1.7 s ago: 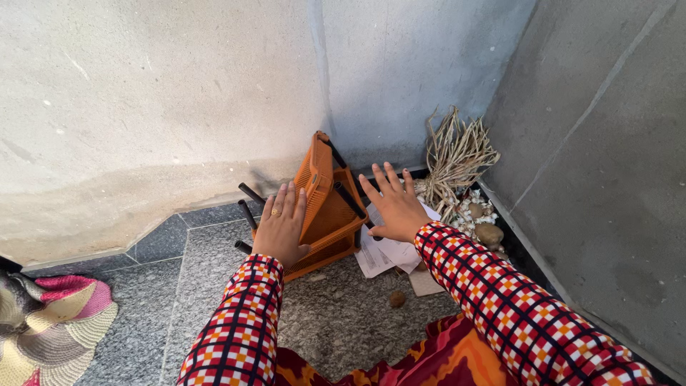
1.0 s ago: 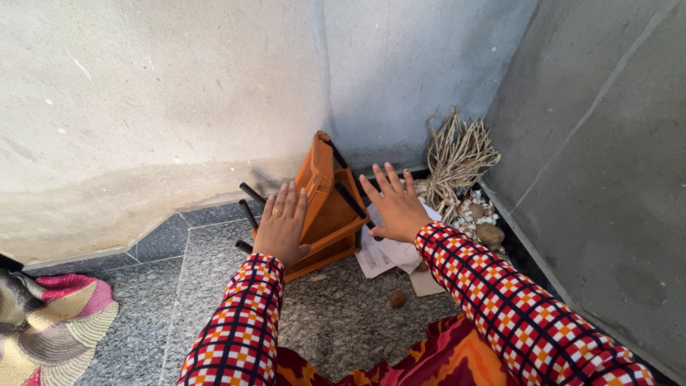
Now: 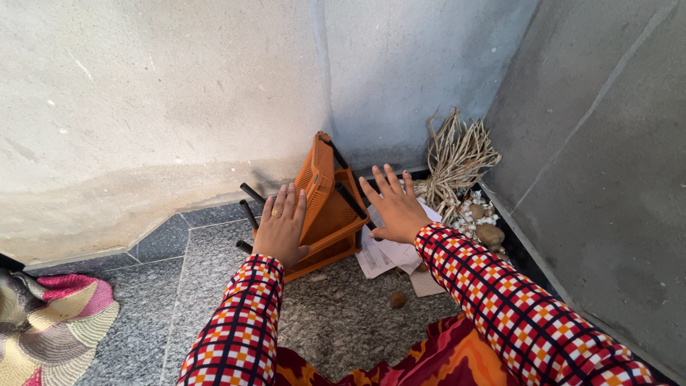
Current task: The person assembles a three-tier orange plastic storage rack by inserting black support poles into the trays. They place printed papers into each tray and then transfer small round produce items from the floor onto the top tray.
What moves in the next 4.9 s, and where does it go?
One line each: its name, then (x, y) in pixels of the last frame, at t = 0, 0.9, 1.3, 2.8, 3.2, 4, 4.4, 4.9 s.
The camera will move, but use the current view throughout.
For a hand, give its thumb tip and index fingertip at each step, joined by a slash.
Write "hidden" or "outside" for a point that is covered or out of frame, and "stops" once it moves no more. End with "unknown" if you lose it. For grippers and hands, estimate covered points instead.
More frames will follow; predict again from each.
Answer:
orange plastic tray without poles: (315, 182) (315, 182) (315, 182) (317, 179) (295, 201) (376, 152) (433, 174) (411, 197)
left hand: (309, 250)/(301, 191) (307, 251)/(298, 193) (303, 253)/(294, 194) (328, 210)/(307, 191) (333, 202)/(316, 190) (371, 214)/(382, 187) (339, 218)/(356, 183) (314, 225)/(326, 193)

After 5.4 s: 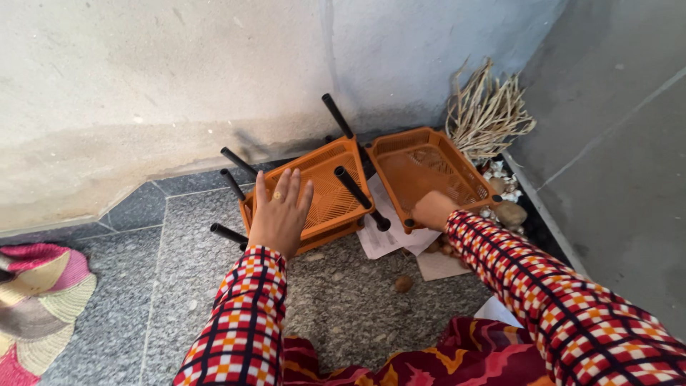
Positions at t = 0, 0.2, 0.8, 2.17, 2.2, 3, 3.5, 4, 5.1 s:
orange plastic tray without poles: (429, 177) (377, 168) stops
orange plastic tray with black poles: (315, 191) (315, 191) (312, 197) (461, 177) (457, 177) (446, 189) (431, 191) (416, 213) (416, 213)
orange plastic tray with black poles: (327, 235) (327, 235) (327, 235) (327, 235) (327, 235) (327, 235) (327, 235) (327, 235) (244, 222)
left hand: (295, 217)/(311, 178) (299, 214)/(311, 175) (288, 215)/(297, 175) (302, 242)/(320, 182) (305, 242)/(322, 181) (281, 249)/(291, 193) (237, 264)/(259, 209) (226, 248)/(240, 214) (198, 267)/(200, 261)
right hand: (428, 226)/(429, 218) (403, 223)/(417, 204) (346, 181)/(368, 193) (500, 148)/(515, 156) (496, 150)/(513, 157) (495, 175)/(523, 169) (484, 201)/(496, 192) (509, 210)/(498, 201) (322, 228)/(327, 222)

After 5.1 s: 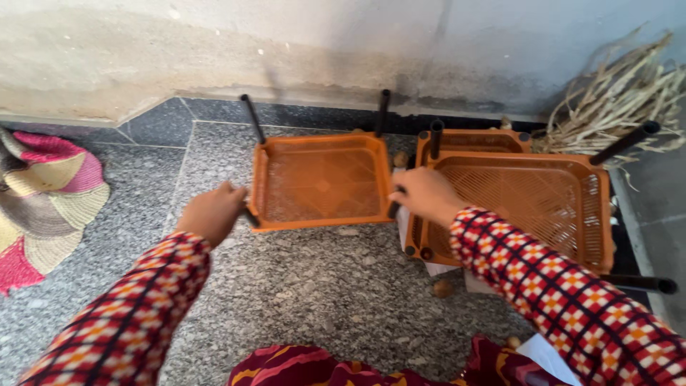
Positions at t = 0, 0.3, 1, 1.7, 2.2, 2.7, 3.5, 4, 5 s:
orange plastic tray with black poles: (510, 210) (510, 210) (510, 210) (506, 198) (508, 198) (510, 203) (527, 156) (551, 141) (468, 143)
orange plastic tray with black poles: (322, 182) (307, 205) (307, 201) (308, 209) (306, 204) (303, 200) (297, 205) (291, 206) (278, 209)
left hand: (237, 208)/(240, 200) (214, 230)/(210, 222) (232, 237)/(227, 231) (246, 221)/(246, 219) (213, 225)/(209, 216) (229, 237)/(223, 233) (230, 240)/(226, 237) (235, 243)/(229, 238) (239, 245)/(222, 237)
right hand: (391, 199)/(398, 192) (359, 223)/(367, 215) (462, 221)/(454, 205) (481, 240)/(482, 237) (492, 241)/(495, 241) (489, 255)/(488, 253) (495, 201)/(513, 195) (498, 186)/(507, 182) (460, 198)/(470, 190)

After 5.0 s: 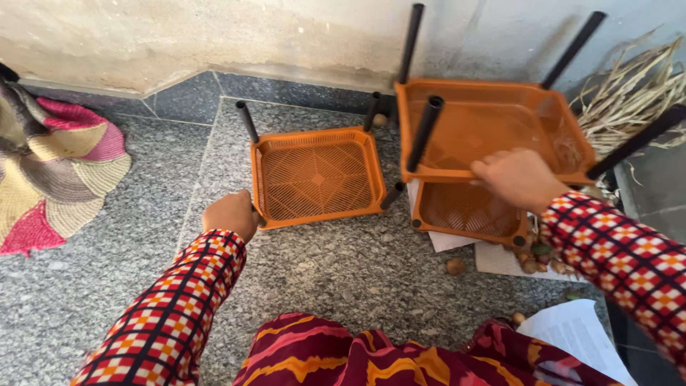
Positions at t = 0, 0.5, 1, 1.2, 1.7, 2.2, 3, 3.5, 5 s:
orange plastic tray without poles: (469, 204) (469, 204) (469, 204) (469, 204) (469, 204) (480, 154) (455, 158) stops
orange plastic tray with black poles: (490, 131) (581, 165) (550, 175) (549, 177) (551, 175) (563, 168) (544, 170) stops
orange plastic tray with black poles: (317, 177) (319, 180) (313, 176) (316, 176) (313, 177) (317, 178) (318, 174) (320, 161) (325, 166)
left hand: (261, 219)/(244, 210) (258, 216)/(241, 206) (287, 215)/(285, 210) (291, 220)/(291, 215) (297, 230)/(298, 222) (296, 228)/(298, 224) (301, 223)/(301, 219) (300, 201)/(303, 195) (330, 228)/(336, 200)
right hand: (478, 184)/(488, 176) (562, 209)/(560, 207) (532, 222)/(533, 219) (524, 227)/(522, 217) (450, 254)/(441, 222) (502, 237)/(498, 232) (439, 241)/(439, 220) (391, 187)/(393, 182) (407, 227)/(407, 207)

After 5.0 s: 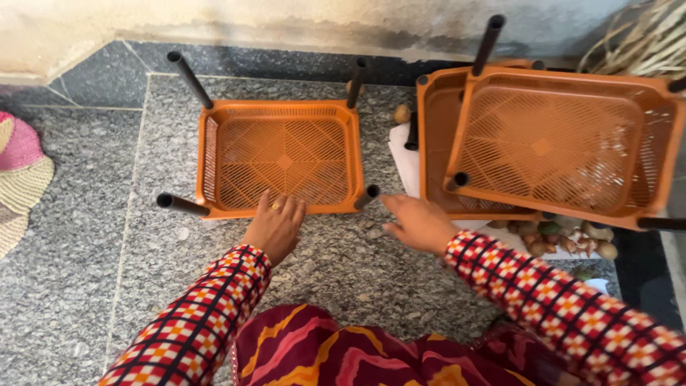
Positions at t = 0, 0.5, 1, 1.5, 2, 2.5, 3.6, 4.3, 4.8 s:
orange plastic tray with black poles: (283, 159) (272, 168) (272, 168) (272, 168) (272, 168) (272, 168) (272, 168) (272, 168) (286, 171)
printed white paper sheet: (595, 287) (595, 287) (569, 340) (565, 344) (521, 296) (396, 294) (269, 153) (280, 179) (283, 176)
left hand: (297, 233)/(300, 199) (322, 239)/(322, 228) (411, 260)/(432, 235) (402, 269)/(417, 252) (381, 301)/(376, 234) (298, 246)/(301, 238) (288, 217)/(243, 162) (272, 229)/(279, 204) (273, 239)/(275, 217)
right hand: (386, 226)/(385, 200) (546, 253)/(542, 232) (539, 306)/(529, 287) (536, 316)/(530, 304) (512, 264)/(516, 262) (401, 227)/(400, 219) (323, 169)/(326, 160) (292, 215)/(298, 215) (312, 235)/(320, 216)

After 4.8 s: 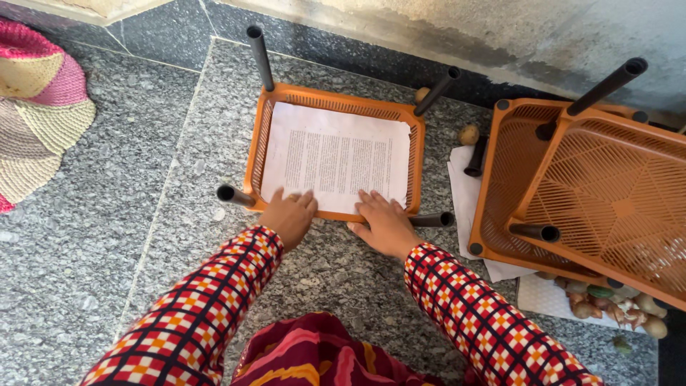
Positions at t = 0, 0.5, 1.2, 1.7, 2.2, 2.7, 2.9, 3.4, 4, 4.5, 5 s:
orange plastic tray with black poles: (337, 155) (342, 178) (341, 184) (341, 176) (295, 137) (299, 140) (303, 147) (308, 135) (313, 123) (327, 141) (327, 141)
printed white paper sheet: (337, 161) (343, 181) (342, 185) (339, 177) (297, 141) (302, 145) (303, 151) (308, 139) (312, 128) (326, 144) (326, 144)
left hand: (308, 220)/(313, 198) (332, 223)/(317, 223) (329, 233)/(315, 177) (333, 246)/(332, 206) (302, 207)/(290, 172) (249, 176)/(242, 134) (222, 179)/(189, 142) (213, 139)/(194, 130) (212, 125)/(205, 109) (260, 160)/(242, 107) (369, 236)/(403, 185)
right hand: (350, 226)/(359, 207) (353, 231)/(374, 234) (341, 222)/(371, 170) (340, 210)/(356, 173) (336, 169)/(346, 145) (390, 166)/(402, 155) (388, 182)/(399, 179) (382, 186)/(395, 183) (385, 176)/(399, 167) (400, 210)/(419, 161) (536, 276)/(551, 232)

